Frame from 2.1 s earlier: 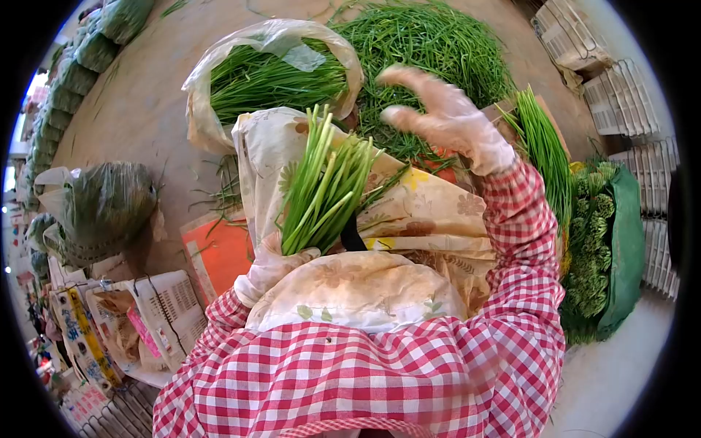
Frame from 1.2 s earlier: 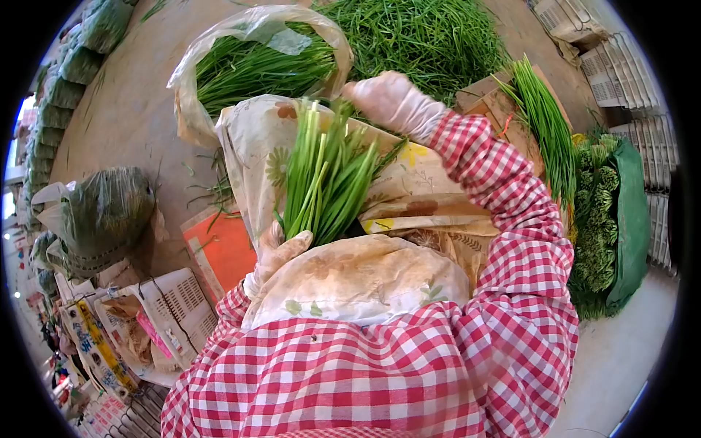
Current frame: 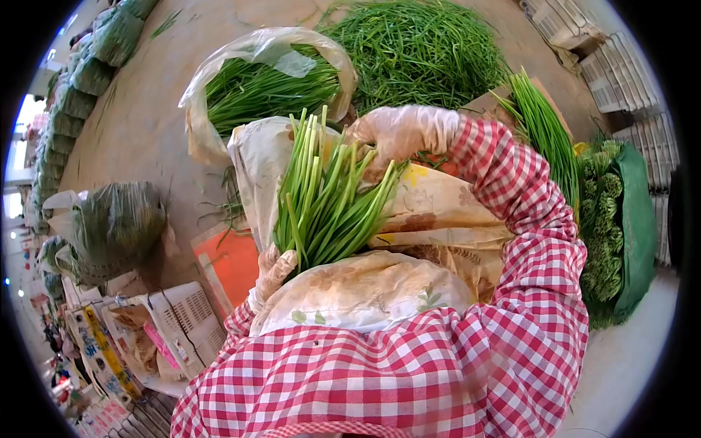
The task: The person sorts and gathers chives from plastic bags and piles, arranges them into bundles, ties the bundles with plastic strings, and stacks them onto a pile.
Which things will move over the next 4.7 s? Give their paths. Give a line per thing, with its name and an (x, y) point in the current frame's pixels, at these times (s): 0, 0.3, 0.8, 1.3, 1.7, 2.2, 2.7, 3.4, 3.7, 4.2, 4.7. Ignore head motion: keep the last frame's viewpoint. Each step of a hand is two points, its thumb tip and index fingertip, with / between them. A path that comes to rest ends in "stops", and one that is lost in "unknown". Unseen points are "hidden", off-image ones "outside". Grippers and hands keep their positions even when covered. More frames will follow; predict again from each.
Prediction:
slim bunch of chives: (325, 203) (326, 200) (328, 198) (335, 199) (297, 202) (299, 201) (308, 192) (390, 93) (439, 94) (470, 98) (487, 123)
left hand: (293, 251)/(297, 244) (284, 254)/(288, 235) (298, 250)/(301, 246) (298, 249)/(297, 242) (239, 237)/(290, 211) (243, 240)/(288, 206) (281, 231)/(290, 212) (389, 201)/(384, 137) (288, 90)/(317, 79) (257, 86)/(277, 108) (304, 72)/(304, 53)
right hand: (364, 180)/(339, 165) (371, 163)/(360, 155) (449, 48)/(447, 35) (330, 143)/(334, 151) (464, 35)/(476, 26) (354, 168)/(348, 156) (364, 196)/(375, 195) (387, 86)/(384, 92) (420, 105)/(431, 73) (461, 106)/(466, 69) (469, 135)/(475, 106)

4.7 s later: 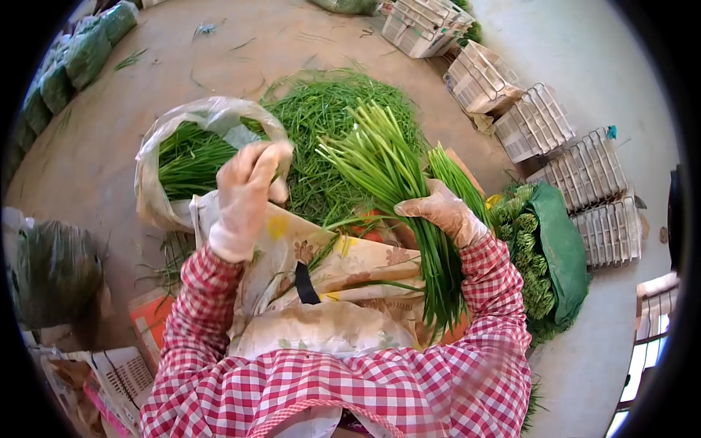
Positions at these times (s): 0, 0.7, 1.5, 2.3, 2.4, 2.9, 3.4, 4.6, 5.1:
slim bunch of chives: (411, 197) (406, 217) (398, 234) (402, 215) (394, 218) (388, 229) (407, 234) (307, 212) (315, 224)
left hand: (288, 158)/(286, 142) (374, 182)/(368, 168) (346, 182)/(341, 184) (338, 174)/(317, 142) (339, 147)/(334, 121) (368, 159)/(362, 165) (346, 136)/(359, 136) (293, 166)/(319, 151) (293, 158)/(332, 151)
right hand: (398, 207)/(401, 185) (391, 226)/(390, 211) (393, 250)/(390, 232) (395, 219)/(387, 217) (384, 224)/(379, 223) (376, 237)/(371, 226) (398, 250)/(388, 233) (312, 265)/(334, 206) (241, 142)/(252, 141)

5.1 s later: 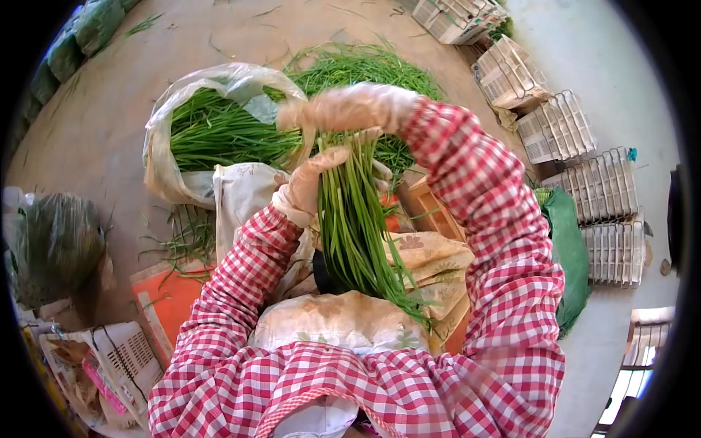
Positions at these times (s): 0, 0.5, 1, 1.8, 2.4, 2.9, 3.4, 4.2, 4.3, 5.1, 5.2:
slim bunch of chives: (354, 219) (371, 225) (478, 265) (564, 175) (525, 211) (518, 192) (516, 181) (495, 173) (491, 175) stops
left hand: (338, 144)/(377, 139) (326, 134)/(357, 134) (340, 151)/(348, 131) (513, 149)/(513, 143) (459, 201)/(454, 198) (441, 230)/(437, 227) (414, 148)/(408, 147) (440, 135)/(439, 137) (412, 94)/(412, 96) (451, 163)/(451, 163) (449, 166)/(446, 168)
right hand: (278, 119)/(286, 117) (335, 179)/(340, 183) (338, 195)/(377, 158) (557, 184)/(565, 174) (520, 214)/(533, 207) (512, 200)/(522, 188) (509, 190)/(522, 175) (463, 180)/(485, 155) (465, 181)/(489, 159) (456, 191)/(480, 174) (457, 190)/(480, 174)

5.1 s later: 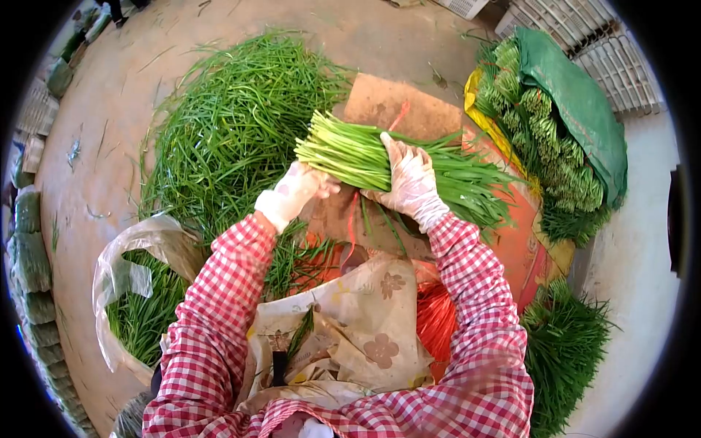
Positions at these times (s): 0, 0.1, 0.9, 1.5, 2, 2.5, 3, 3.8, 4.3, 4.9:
slim bunch of chives: (394, 164) (393, 165) (398, 174) (418, 174) (432, 180) (409, 171) (399, 176) (180, 261) stops
open translucent plastic bag of chives: (148, 298) (148, 298) (148, 298) (148, 298) (148, 298) (148, 298) (148, 298) (129, 322) (138, 333) (114, 338)
left hand: (322, 173)/(331, 160) (317, 191)/(323, 185) (124, 364)/(130, 359) (379, 97)/(363, 92) (353, 110)/(339, 111) (229, 128)/(211, 118) (119, 410)/(116, 393) (93, 340)/(89, 334) (135, 376)/(123, 367) (86, 344)/(79, 340)
right hand: (370, 192)/(389, 134) (370, 191)/(389, 134) (362, 190)/(390, 134) (364, 190)/(397, 136) (364, 189)/(397, 137) (364, 190)/(396, 137) (383, 183)/(410, 138) (127, 335)/(125, 320) (143, 346)/(124, 336) (124, 322)/(103, 312)

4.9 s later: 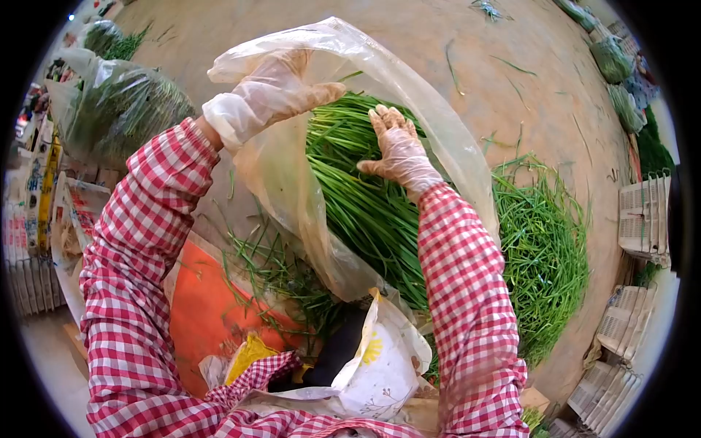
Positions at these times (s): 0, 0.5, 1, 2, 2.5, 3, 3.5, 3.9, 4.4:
thick bunch of chives: hidden (367, 157) (372, 159) (443, 190) (433, 196) (528, 324) (545, 262) hidden (579, 331)
open translucent plastic bag of chives: (361, 175) (365, 167) (374, 161) (379, 186) stops
left hand: (342, 85)/(338, 51) (338, 83)/(336, 50) (345, 79)/(345, 52) (331, 138)/(338, 121) (374, 151)/(365, 131) (574, 299)/(573, 285) (506, 308)/(516, 215) unknown
right hand: (364, 163)/(375, 109) (379, 155)/(402, 104) (376, 169)/(392, 123) (445, 223)/(454, 187) (425, 241)/(441, 204) (468, 292)/(477, 277) (490, 279)/(494, 263) (575, 390)/(617, 351) (514, 390)/(589, 372)

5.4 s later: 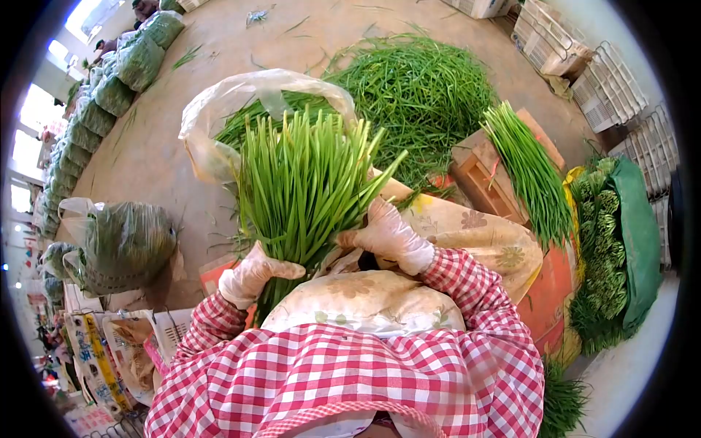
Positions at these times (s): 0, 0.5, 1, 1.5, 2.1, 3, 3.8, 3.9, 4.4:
thick bunch of chives: (301, 197) (326, 222) (312, 211) (301, 221) (320, 229) (338, 226) (318, 231) (321, 226) (331, 223)
left hand: (306, 273)/(309, 220) (333, 262)/(331, 220) (321, 260)/(309, 218) (302, 265)/(286, 227) (306, 276)/(294, 246) (313, 271)/(317, 247) (296, 255)/(303, 243) (298, 255)/(302, 243) (299, 263)/(303, 249)
right hand: (341, 233)/(356, 159) (431, 116)/(425, 119) (367, 116)/(373, 114) (309, 197)/(308, 169) (357, 133)/(353, 134) (327, 143)/(329, 145) (325, 209)/(322, 193) (326, 209)/(323, 199) (344, 179)/(348, 169)

